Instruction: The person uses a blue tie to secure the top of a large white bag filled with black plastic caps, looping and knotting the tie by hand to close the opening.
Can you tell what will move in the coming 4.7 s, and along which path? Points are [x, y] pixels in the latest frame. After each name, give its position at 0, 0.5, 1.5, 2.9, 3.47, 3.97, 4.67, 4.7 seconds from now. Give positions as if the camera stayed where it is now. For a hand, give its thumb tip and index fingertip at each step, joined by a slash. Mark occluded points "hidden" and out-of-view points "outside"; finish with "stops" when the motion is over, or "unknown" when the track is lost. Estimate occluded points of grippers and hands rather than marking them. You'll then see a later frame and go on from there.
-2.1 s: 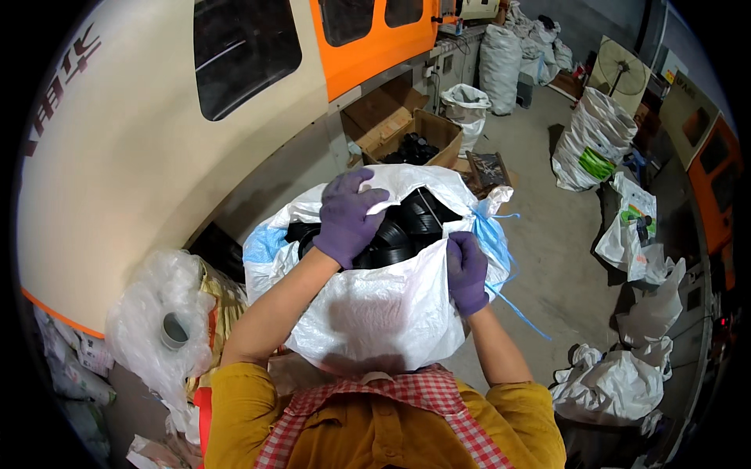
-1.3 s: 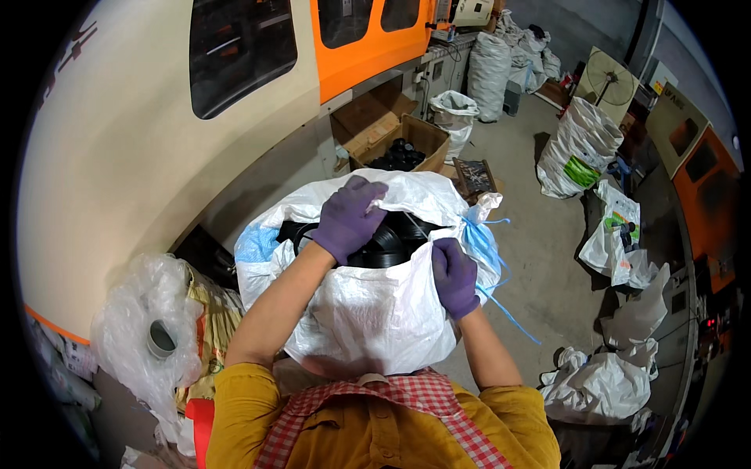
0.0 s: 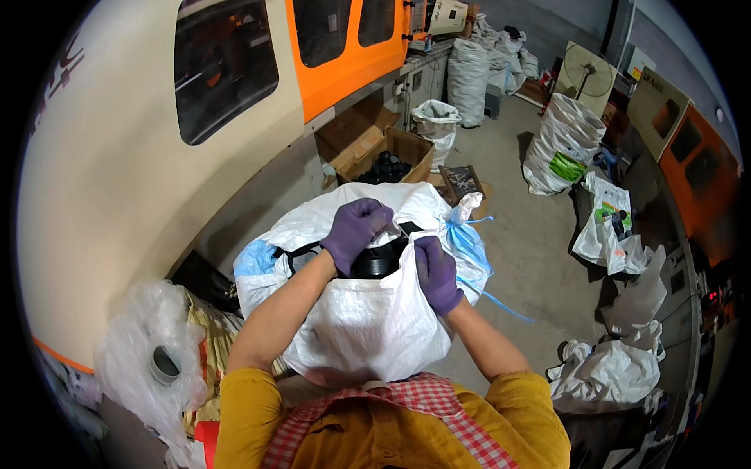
large white woven bag of black caps: [361, 293] [356, 290] [337, 295] [349, 294] [340, 270] [345, 289] [349, 282] [349, 282]
blue plastic tie string: [499, 305] [377, 223] [472, 293] [404, 320] [398, 274] [404, 248] [386, 229] [386, 229]
long metal sack needle: [401, 230] [289, 176] hidden [460, 307] [407, 302] [368, 251] [361, 240] [360, 240]
left hand: [388, 212]/[388, 220] [260, 175]/[263, 167] [442, 298]/[450, 288] [349, 283]/[342, 267] [364, 297]/[367, 291] [330, 237]/[332, 225] [337, 216]/[341, 224] [338, 214]/[342, 223]
right hand: [416, 250]/[418, 244] [425, 265]/[422, 251] [564, 256]/[556, 267] [472, 321]/[451, 317] [433, 319]/[418, 316] [393, 282]/[393, 294] [378, 260]/[377, 271] [377, 260]/[377, 269]

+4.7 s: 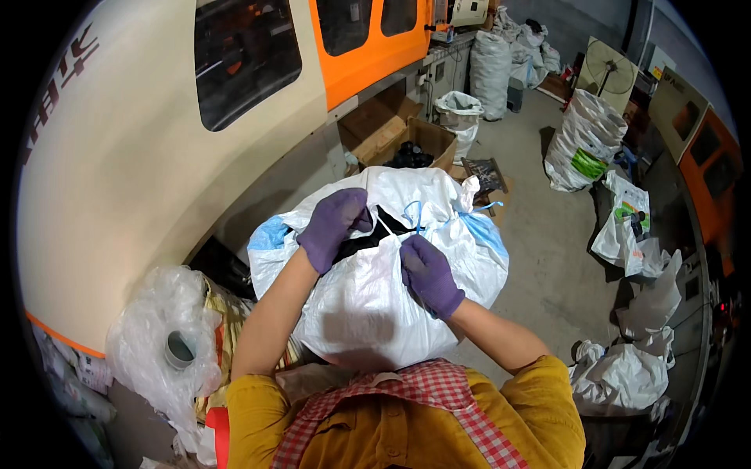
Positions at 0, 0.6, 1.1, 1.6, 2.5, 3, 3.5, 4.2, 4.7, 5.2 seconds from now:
large white woven bag of black caps: [375, 270] [378, 282] [351, 282] [351, 282] [351, 282] [351, 282] [351, 282] [351, 282] [351, 282] [358, 280]
blue plastic tie string: [414, 217] [380, 241] [404, 274] [388, 273] [487, 258] [463, 285] [487, 262] [467, 274] [530, 287] [445, 250]
long metal sack needle: [387, 227] hidden hidden hidden [634, 256] [595, 236] [634, 265] hidden hidden [391, 283]
left hand: [365, 200]/[369, 210] [293, 160]/[296, 161] [403, 170]/[410, 157] [461, 336]/[457, 326] [450, 259]/[450, 251] [448, 276]/[462, 256] [454, 274]/[454, 262] [488, 347]/[490, 338] [399, 277]/[379, 244] [316, 280]/[310, 272]
right hand: [404, 248]/[403, 258] [417, 201]/[413, 177] [440, 202]/[421, 212] [533, 291]/[536, 313] [602, 260]/[573, 259] [573, 254]/[554, 247] [595, 275]/[580, 254] [605, 294]/[599, 299] [683, 304]/[680, 325] [417, 307]/[403, 301]

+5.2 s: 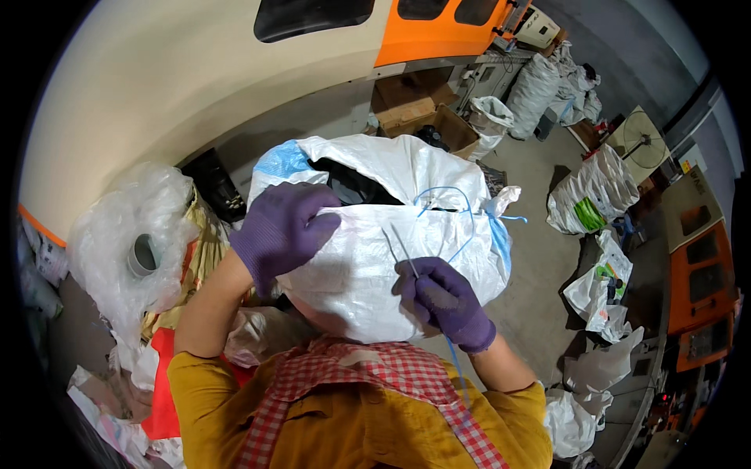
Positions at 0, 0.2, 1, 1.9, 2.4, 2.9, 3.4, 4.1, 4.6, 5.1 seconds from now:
large white woven bag of black caps: [378, 234] [375, 231] [367, 233] [380, 235] [381, 231] [383, 229] [381, 233] [369, 198] stops
blue plastic tie string: [467, 234] [456, 238] [451, 307] [371, 271] [377, 260] [371, 240] [375, 217] [442, 209] [394, 208] [435, 325]
long metal sack needle: [404, 249] [386, 248] [378, 195] [364, 176] [358, 168] [353, 155] hidden hidden hidden [610, 322]
left hand: [331, 221]/[326, 210] [341, 229]/[341, 223] [341, 168]/[348, 159] [364, 173]/[367, 161] [337, 131]/[328, 130] [346, 98]/[335, 98] [348, 83]/[345, 69] [415, 285]/[418, 280] [394, 284]/[402, 284] [397, 314]/[404, 307]
right hand: [423, 281]/[408, 271] [408, 275]/[395, 265] [398, 222]/[399, 216] [387, 191]/[388, 181] [397, 183]/[402, 172] [362, 110]/[356, 111] [373, 142]/[362, 143] [442, 296]/[452, 300] [518, 302]/[511, 317] [543, 347]/[528, 371]

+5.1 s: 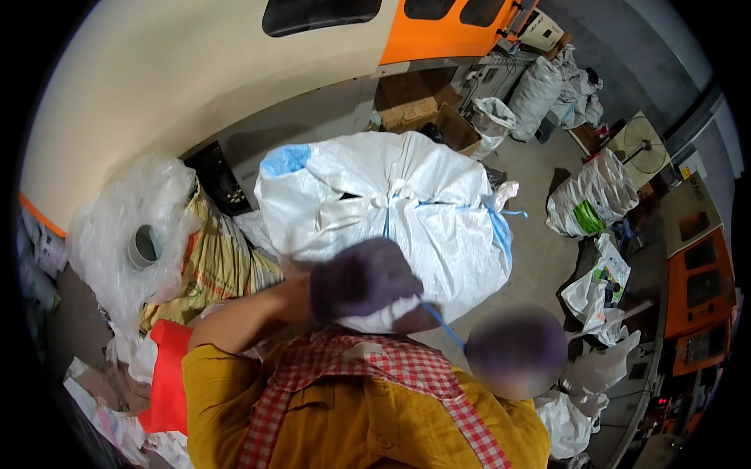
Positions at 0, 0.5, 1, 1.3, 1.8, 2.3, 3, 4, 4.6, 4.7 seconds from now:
large white woven bag of black caps: [387, 223] [387, 223] [377, 224] [370, 223] [384, 215] [372, 206] [373, 218] [394, 235] [374, 227] [369, 227]
blue plastic tie string: [440, 319] [380, 266] [389, 229] [391, 230] [377, 308] [366, 290] [347, 269] [350, 199] [432, 203] [428, 204]
long metal sack needle: [610, 320] [597, 334] [393, 267] [382, 245] [356, 220] [369, 213] hidden hidden [629, 102] [629, 98]
left hand: [403, 308]/[410, 301] [390, 366]/[404, 351] [339, 222]/[332, 213] [341, 230]/[341, 209] [349, 283]/[355, 269] [330, 171]/[336, 145] [337, 170]/[337, 164] [367, 57]/[357, 59] [364, 219]/[362, 211] [340, 209]/[340, 202]
right hand: [545, 342]/[530, 366] [541, 365]/[520, 383] [429, 298]/[411, 294] [410, 277]/[390, 274] [379, 274]/[369, 265] [378, 217]/[364, 223] [359, 192]/[356, 195] [344, 139]/[330, 128] [579, 184]/[572, 167] [575, 183]/[563, 165]

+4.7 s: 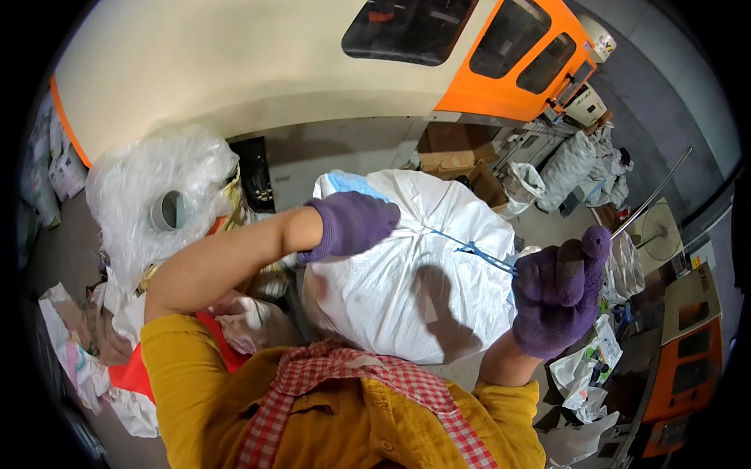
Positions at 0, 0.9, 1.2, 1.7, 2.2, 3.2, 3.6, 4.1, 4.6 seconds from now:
large white woven bag of black caps: [411, 260] [435, 284] [423, 287] [443, 259] [408, 263] [436, 247] [476, 238] [460, 254] [463, 268]
blue plastic tie string: [475, 252] [455, 275] [437, 298] [378, 277] [306, 253] [318, 186] [332, 166] [380, 176] [366, 259]
long metal sack needle: [651, 195] [583, 205] [538, 186] [308, 190] [219, 200] [281, 101] [325, 81] [307, 149] [290, 266]
left hand: [380, 237]/[380, 230] [317, 99]/[320, 101] [319, 260]/[350, 177] [350, 196]/[356, 181] [363, 238]/[372, 225] [382, 234]/[369, 210] [371, 215]/[373, 210] [325, 188]/[325, 188] [388, 168]/[383, 157]
right hand: [595, 257]/[590, 241] [541, 290]/[503, 284] [494, 312]/[456, 318] [243, 352]/[235, 350] [241, 213]/[241, 226] [295, 135]/[286, 145] [324, 114]/[314, 117] [399, 136]/[396, 130] [313, 300]/[298, 298]

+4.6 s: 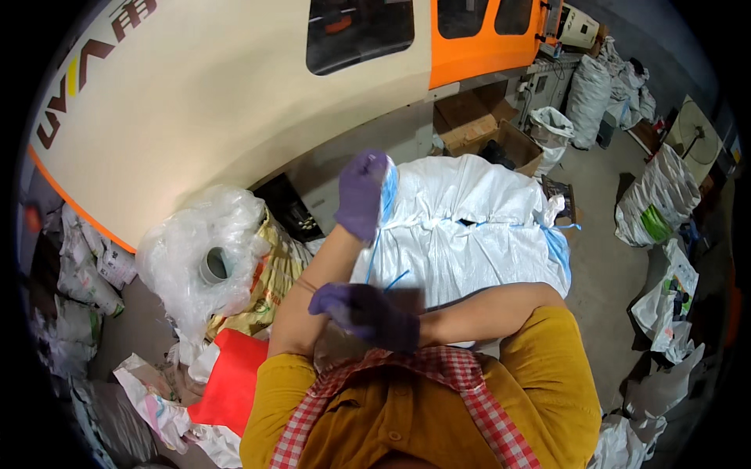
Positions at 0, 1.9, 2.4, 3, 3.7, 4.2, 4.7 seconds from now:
large white woven bag of black caps: [460, 240] [415, 252] [424, 247] [417, 243] [436, 243] [417, 252] [407, 249]
blue plastic tie string: [373, 258] [413, 240] [352, 275] [417, 181] [368, 225] [393, 240] [402, 242]
long metal sack needle: [305, 284] hidden hidden [446, 103] [426, 181] [415, 171] [405, 163]
left hand: [379, 165]/[373, 156] [367, 196]/[365, 196] [369, 232]/[371, 206] [374, 214]/[371, 202] [389, 259]/[389, 252] [377, 247]/[374, 253] [336, 229]/[344, 226]
right hand: [332, 308]/[321, 310] [440, 196]/[429, 183] [274, 220]/[259, 213] [434, 126]/[428, 122] [416, 231]/[408, 224] [386, 185]/[376, 178] [372, 200]/[377, 204]

